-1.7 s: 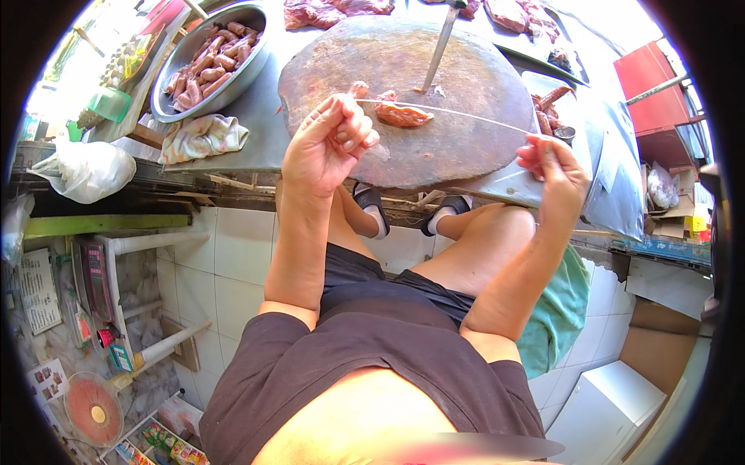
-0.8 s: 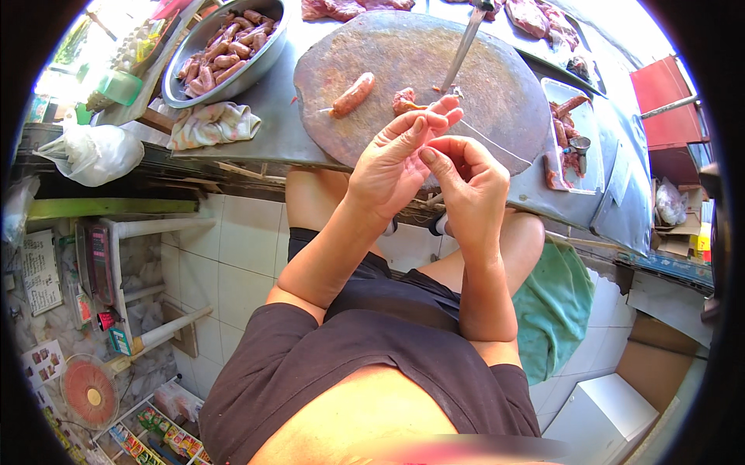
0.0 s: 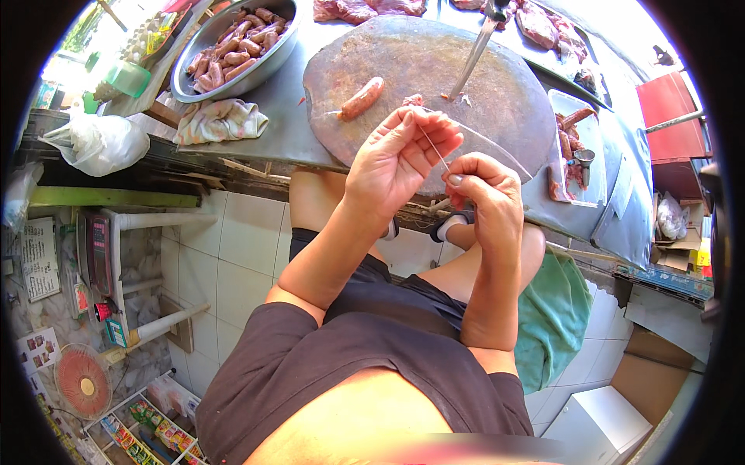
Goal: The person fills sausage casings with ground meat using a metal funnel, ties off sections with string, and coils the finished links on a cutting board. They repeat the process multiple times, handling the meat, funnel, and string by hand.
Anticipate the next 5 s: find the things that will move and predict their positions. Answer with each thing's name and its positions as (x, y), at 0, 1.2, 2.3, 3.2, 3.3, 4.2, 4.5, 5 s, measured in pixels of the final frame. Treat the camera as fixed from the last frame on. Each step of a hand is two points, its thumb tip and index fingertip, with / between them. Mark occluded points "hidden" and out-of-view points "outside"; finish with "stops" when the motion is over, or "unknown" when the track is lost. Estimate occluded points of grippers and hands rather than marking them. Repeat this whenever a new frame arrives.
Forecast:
white string: (433, 142) (428, 155) (467, 198) (470, 176) (462, 173) (476, 160) (468, 202) (437, 190)
short sausage link: (361, 99) (361, 99) (361, 99) (361, 99) (361, 99) (361, 99) (361, 99) (360, 83)
left hand: (403, 112)/(421, 114) (395, 103)/(404, 119) (459, 190)/(453, 209) (464, 186)/(467, 172) (458, 178)/(457, 168) (469, 192)/(481, 166) (422, 126)/(416, 111) (369, 92)/(363, 85)
right hand: (454, 177)/(446, 176) (461, 171)/(454, 165) (478, 163)/(474, 161) (476, 170)/(474, 180) (470, 166)/(465, 174) (478, 180)/(470, 173) (461, 195)/(450, 171) (438, 196)/(429, 158)

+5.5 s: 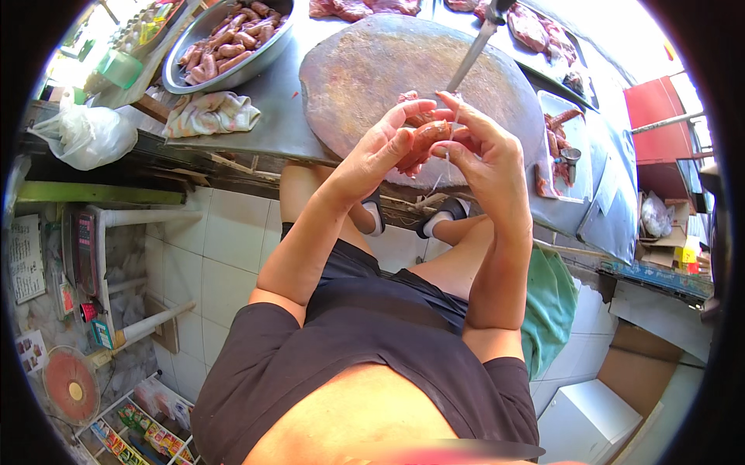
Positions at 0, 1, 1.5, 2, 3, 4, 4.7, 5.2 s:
white string: (451, 142) (445, 175) (447, 177) (433, 194) hidden (431, 157) (383, 155) (376, 153)
short sausage link: (424, 142) (434, 163) (429, 174) (430, 176) (435, 175) (421, 155) (374, 147) (363, 146)
left hand: (410, 127)/(434, 104) (432, 140)/(455, 147) (447, 152)/(462, 164) (450, 166)/(459, 174) (444, 166)/(456, 162) (429, 126)/(435, 144) (361, 111)/(369, 132) (347, 107)/(357, 126)
right hand: (444, 147)/(441, 100) (466, 152)/(450, 134) (461, 157)/(456, 148) (458, 168)/(457, 156) (452, 167)/(456, 156) (568, 169)/(571, 164) (550, 176)/(551, 168) (552, 175)/(550, 165)

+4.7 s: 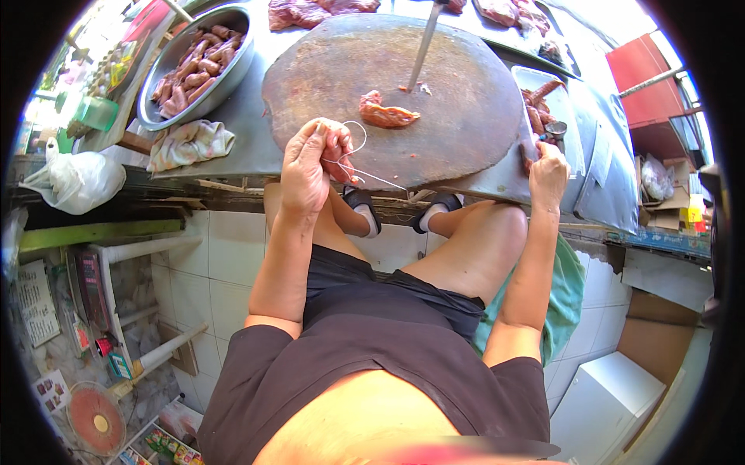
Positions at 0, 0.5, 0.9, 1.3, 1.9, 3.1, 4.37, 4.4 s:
white string: (349, 163) (342, 162) (349, 164) (324, 162) (329, 193) (450, 189) (436, 140) (436, 138)
short sausage link: (338, 157) (328, 157) (340, 160) (319, 148) (317, 151) (359, 205) (352, 168) (352, 164)
left hand: (319, 122)/(332, 143) (306, 121)/(320, 138) (317, 122)/(335, 140) (293, 116)/(308, 134) (290, 118)/(313, 138) (369, 145)/(372, 178) (334, 113)/(349, 135) (331, 111)/(350, 131)
right hand: (537, 154)/(537, 146) (538, 154)/(534, 143) (372, 186)/(363, 140) (365, 190)/(364, 146) (384, 220)/(375, 217) (536, 112)/(527, 118) (555, 120)/(544, 116) (551, 119)/(540, 116)

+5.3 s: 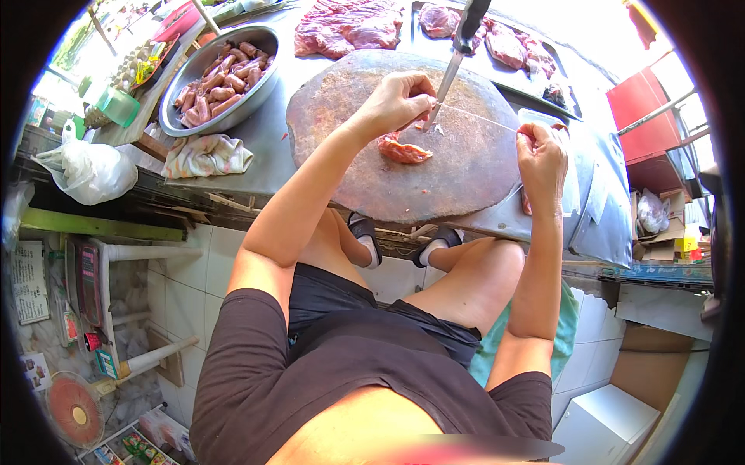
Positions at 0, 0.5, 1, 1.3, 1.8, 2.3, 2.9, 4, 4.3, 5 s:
white string: (477, 116) (484, 144) (483, 144) (480, 143) (467, 141) (471, 167) (444, 192) (424, 195) (403, 178) (431, 227)
short sausage link: (419, 112) (350, 95) hidden hidden hidden hidden hidden hidden hidden hidden
scrap of meat-filled casing: (403, 150) (403, 150) (402, 152) (409, 146) (565, 176) hidden hidden hidden hidden hidden
left hand: (429, 100)/(432, 103) (356, 70)/(360, 73) (387, 164)/(399, 125) (402, 158)/(405, 143) (556, 186)/(555, 167) (462, 194)/(466, 164) (405, 183)/(412, 198) (408, 186)/(420, 194) (417, 195)/(427, 191) (418, 216)/(423, 235)
right hand: (523, 135)/(523, 130) (520, 153)/(520, 150) (506, 160)/(507, 156) (504, 159)/(506, 154) (463, 177)/(466, 174) (480, 183)/(481, 176) (450, 195)/(454, 192) (458, 189)/(464, 173) (427, 199)/(421, 196) (427, 205)/(433, 205)

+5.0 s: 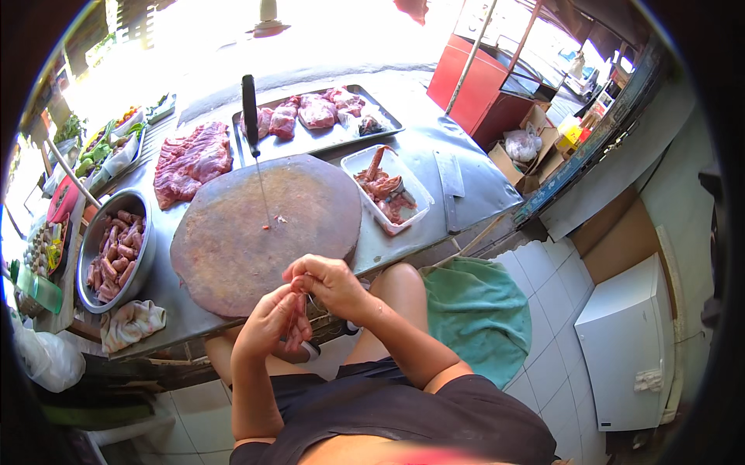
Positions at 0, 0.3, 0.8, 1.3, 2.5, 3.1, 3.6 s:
white string: (305, 295) (289, 291) (278, 291) (286, 295) (280, 301) (306, 294) (279, 299)
green towel: (478, 316) (478, 316) (478, 316) (478, 316) (482, 316) (486, 350) (492, 348)
left hand: (290, 293)/(303, 305) (293, 289)/(300, 287) (287, 294)/(286, 284) (278, 296)/(282, 292) (316, 325)/(274, 285) (313, 303)/(270, 265) (262, 288)/(235, 259)
right hand: (292, 282)/(297, 279) (290, 290)/(299, 289) (288, 288)/(292, 288) (296, 300)/(296, 290) (441, 281)/(444, 276) (524, 335)/(532, 331) (465, 312)/(498, 299)

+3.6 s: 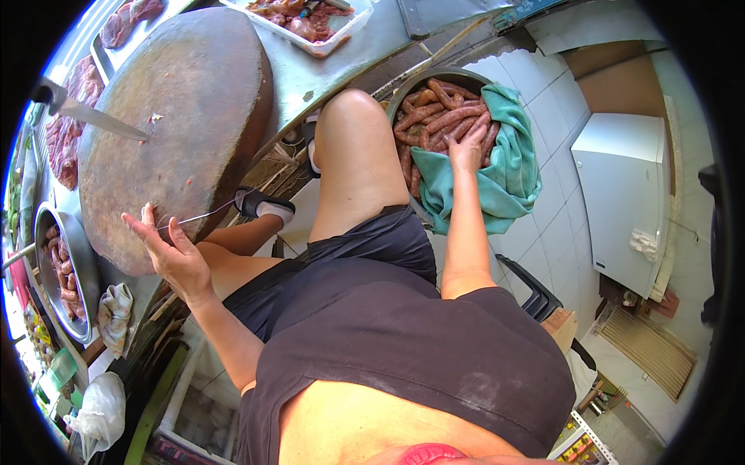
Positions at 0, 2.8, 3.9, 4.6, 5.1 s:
white string: (196, 217) hidden hidden (166, 254) (167, 253)
long stuffed sausage: hidden (82, 139) (91, 232) (87, 239) (77, 246)
left hand: (171, 218)/(125, 214) (365, 120)/(362, 121) (54, 286)/(54, 273) (192, 294)/(196, 246) (142, 289)/(152, 218)

